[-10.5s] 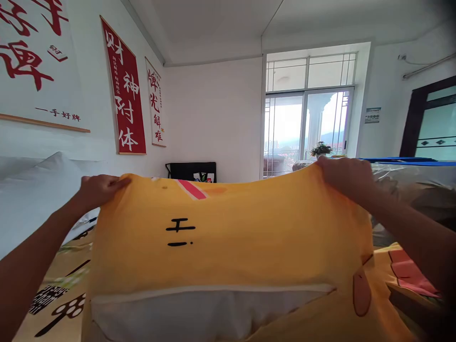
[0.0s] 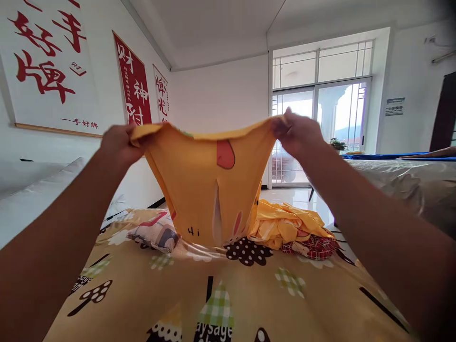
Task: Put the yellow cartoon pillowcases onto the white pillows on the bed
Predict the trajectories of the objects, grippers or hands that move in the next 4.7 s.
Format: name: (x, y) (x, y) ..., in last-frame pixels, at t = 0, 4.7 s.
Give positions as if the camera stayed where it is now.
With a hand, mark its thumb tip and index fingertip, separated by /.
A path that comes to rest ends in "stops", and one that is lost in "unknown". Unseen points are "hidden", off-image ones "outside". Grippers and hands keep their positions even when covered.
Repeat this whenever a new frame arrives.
yellow cartoon rabbit pillowcase: (210, 181) (229, 281)
white pillow: (217, 214) (228, 264)
left hand: (141, 128)/(140, 121) (177, 250)/(181, 237)
right hand: (283, 114)/(281, 120) (298, 255)/(296, 250)

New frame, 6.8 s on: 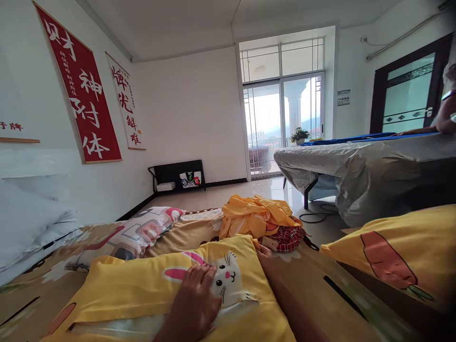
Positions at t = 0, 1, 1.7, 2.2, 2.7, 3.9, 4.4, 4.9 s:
yellow cartoon rabbit pillowcase: (175, 293) (176, 303) (175, 318) (164, 306) (166, 302) (152, 339) outside (156, 340)
white pillow: (135, 327) outside outside hidden hidden (147, 320) (145, 321) (154, 313)
left hand: (217, 300)/(221, 271) outside/(201, 317) (157, 303)/(169, 299) (147, 325)/(160, 314) (145, 328)/(168, 319) (231, 327)/(235, 299) (235, 275)/(237, 260) (245, 273)/(252, 260)
right hand: (247, 245)/(247, 249) (248, 215)/(251, 223) (254, 233)/(259, 243) (243, 233)/(247, 240) (260, 237)/(261, 241) (250, 266)/(236, 260) (254, 266)/(240, 254) (254, 263)/(242, 254)

